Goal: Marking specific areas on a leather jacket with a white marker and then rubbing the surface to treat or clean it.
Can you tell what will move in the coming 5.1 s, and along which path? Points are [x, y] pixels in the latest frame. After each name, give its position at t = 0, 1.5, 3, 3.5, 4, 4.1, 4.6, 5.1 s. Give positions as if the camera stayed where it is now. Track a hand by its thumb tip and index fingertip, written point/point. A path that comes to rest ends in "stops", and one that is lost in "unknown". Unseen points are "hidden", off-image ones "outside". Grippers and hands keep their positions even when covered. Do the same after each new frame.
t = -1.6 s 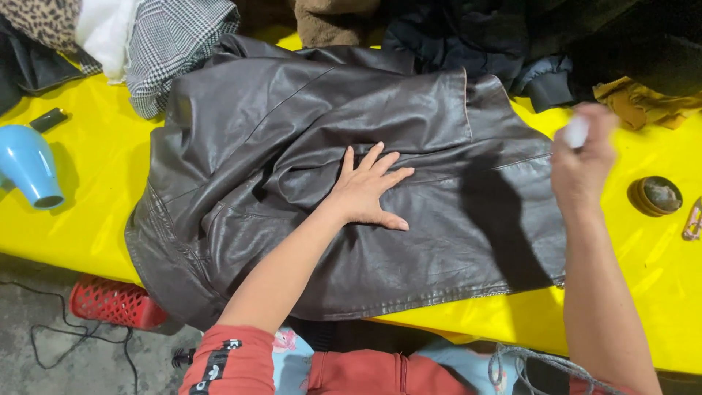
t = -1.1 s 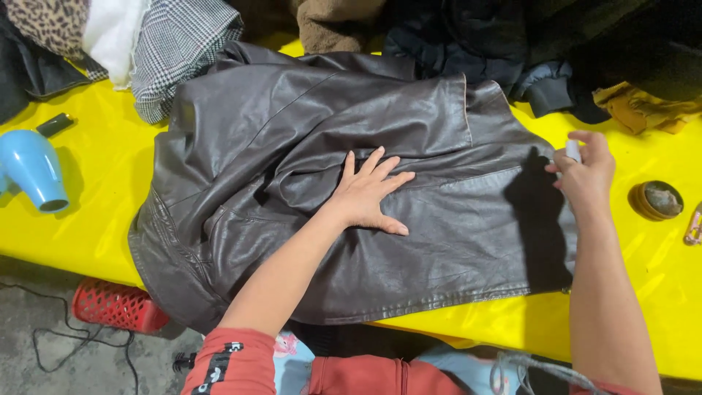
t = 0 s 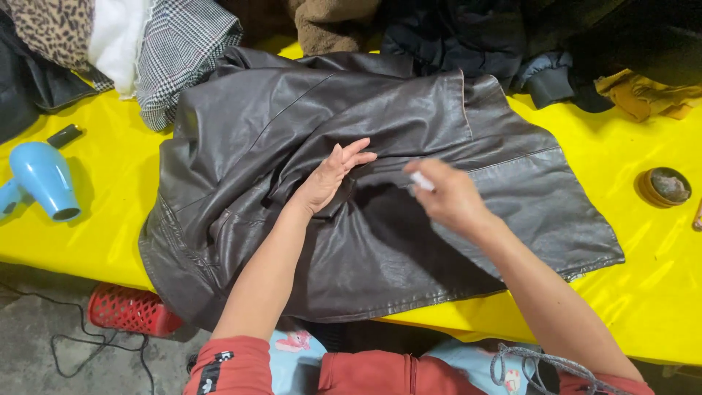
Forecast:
small clear spray bottle with white cap: [422, 181] [616, 170] [633, 201] stops
pink thread snips: [699, 217] [699, 217] hidden [398, 181] [395, 185] [395, 185] [393, 182] [410, 173]
left hand: [335, 145]/[367, 139] [385, 230]/[389, 171] [374, 183]/[373, 183] [371, 179]/[374, 165] [370, 179]/[372, 166] [370, 179]/[372, 166] [369, 178]/[372, 164] [356, 181]/[365, 157]
right hand: [419, 185]/[409, 166] [601, 170]/[612, 151] [657, 155]/[668, 152] [398, 192]/[395, 170] [396, 196]/[394, 181] [395, 196]/[394, 182] [396, 195]/[394, 182] [406, 179]/[401, 170]

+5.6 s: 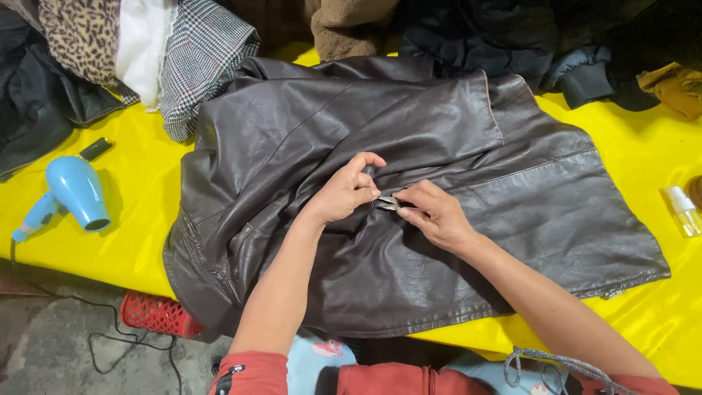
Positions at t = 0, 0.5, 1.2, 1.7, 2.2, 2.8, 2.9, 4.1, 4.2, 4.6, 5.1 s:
pink thread snips: [393, 203] [396, 204] [431, 179] [474, 188] [522, 149] [446, 194] [446, 191] [455, 211] [453, 212] [489, 176] [465, 186]
left hand: [374, 196]/[383, 166] [375, 191]/[383, 167] [386, 190]/[389, 183] [387, 194]/[387, 183] [388, 204]/[387, 203] [418, 189]/[422, 191] [421, 190]/[425, 189] [416, 187]/[422, 188] [416, 188]/[422, 189] [447, 191]/[440, 188] [437, 177]/[444, 176]
right hand: [399, 211]/[396, 198] [399, 208]/[396, 199] [420, 190]/[413, 187] [464, 168]/[456, 166] [509, 153]/[507, 133] [447, 203]/[446, 183] [446, 202]/[445, 183] [439, 222]/[437, 191] [443, 215]/[441, 199] [488, 180]/[484, 162] [460, 195]/[460, 176]

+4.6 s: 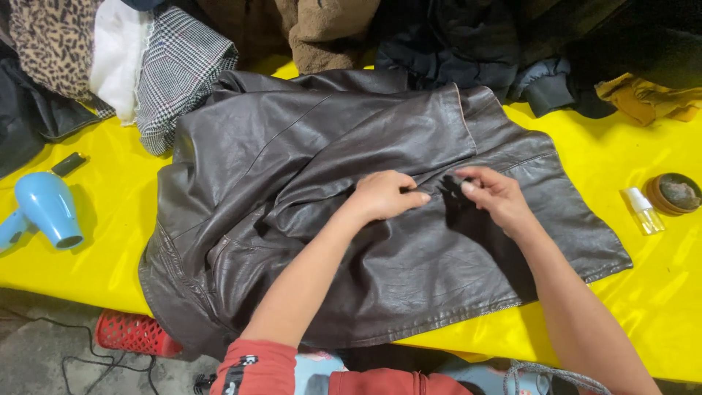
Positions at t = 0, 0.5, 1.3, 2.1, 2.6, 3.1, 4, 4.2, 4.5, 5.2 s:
pink thread snips: [465, 183] [443, 194] [443, 193] [458, 189] [484, 177] [464, 188] [478, 173] [482, 181] [508, 169] [481, 184]
left hand: [426, 199]/[419, 196] [417, 186]/[423, 184] [418, 187]/[427, 186] [415, 187]/[421, 188] [440, 189]/[428, 194] [434, 181]/[436, 180] [433, 181]/[436, 182] [438, 188]/[443, 187] [437, 191]/[446, 188] [447, 177]/[450, 176]
right hand: [464, 187]/[460, 170] [438, 202]/[437, 184] [436, 197]/[436, 185] [457, 199]/[455, 181] [485, 183]/[486, 163] [455, 197]/[457, 180] [478, 174]/[475, 165] [464, 185]/[470, 165] [488, 174]/[499, 161] [470, 194]/[473, 175]

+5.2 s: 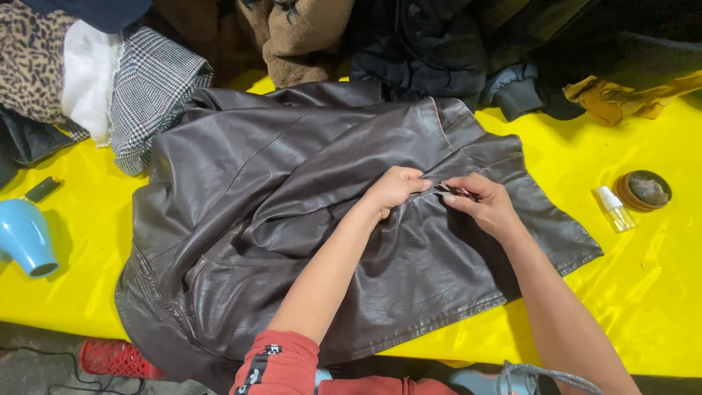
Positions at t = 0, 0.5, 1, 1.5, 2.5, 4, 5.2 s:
pink thread snips: [454, 191] [452, 191] [466, 180] [467, 186] [537, 166] [418, 210] [445, 195]
left hand: [424, 184]/[427, 183] [424, 184]/[427, 183] [422, 185]/[425, 184] [424, 186]/[431, 183] [420, 190]/[428, 188] [369, 268]/[358, 197] unknown
right hand: [444, 201]/[446, 182] [440, 194]/[441, 182] [457, 182]/[464, 168] [455, 192]/[459, 175] [539, 145]/[531, 150] [426, 196]/[421, 192] [441, 200]/[445, 185]

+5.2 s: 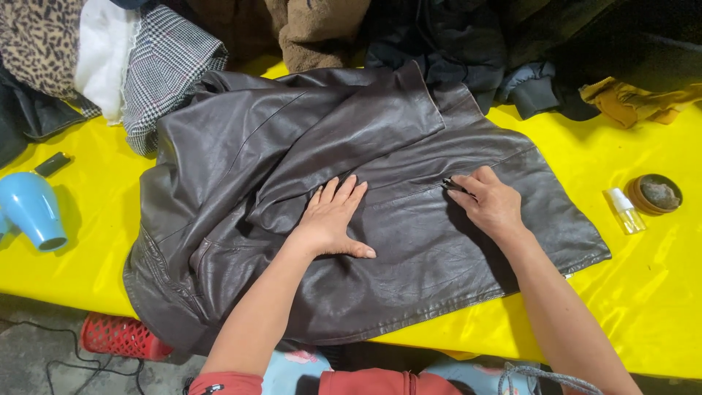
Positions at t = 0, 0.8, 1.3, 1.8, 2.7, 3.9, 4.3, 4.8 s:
pink thread snips: [456, 185] hidden hidden [566, 168] [580, 189] stops
right hand: [450, 192]/[455, 177] [476, 163]/[476, 165] [544, 144]/[541, 149] [563, 160]/[581, 153] [396, 225]/[389, 195] [434, 205]/[440, 174] [424, 212]/[417, 190] [479, 175]/[496, 151]

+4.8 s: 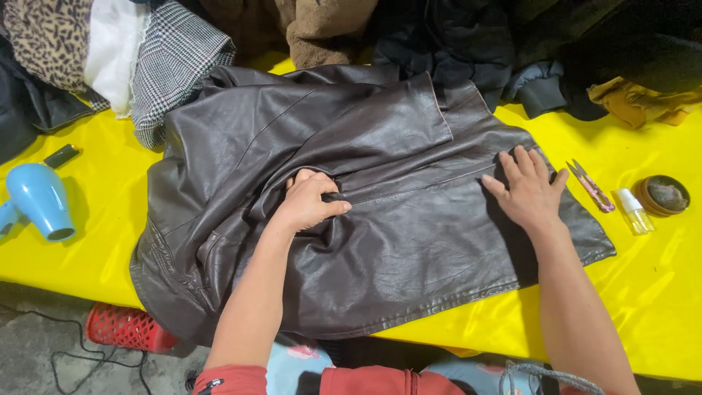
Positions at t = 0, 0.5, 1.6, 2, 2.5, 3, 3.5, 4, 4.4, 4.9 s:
small gray-brown polishing pad: [666, 194] [666, 194] [659, 192] [635, 169] [438, 231] [427, 230] [455, 203] [540, 173] [436, 256] [467, 266]
left hand: [348, 210]/[339, 200] [340, 214]/[337, 200] [343, 210]/[338, 201] [361, 220]/[360, 188] [379, 275]/[384, 205] [378, 276]/[384, 205] [379, 277]/[385, 205] [367, 263]/[373, 197] [414, 300]/[404, 215] [415, 301]/[405, 213]
right hand: [487, 175]/[504, 152] [544, 164]/[560, 137] [662, 205]/[670, 188] [625, 166]/[635, 165] [437, 241]/[430, 226] [429, 238]/[428, 232] [459, 209]/[461, 199] [529, 173]/[540, 163] [438, 256]/[442, 250] [463, 272]/[467, 266]

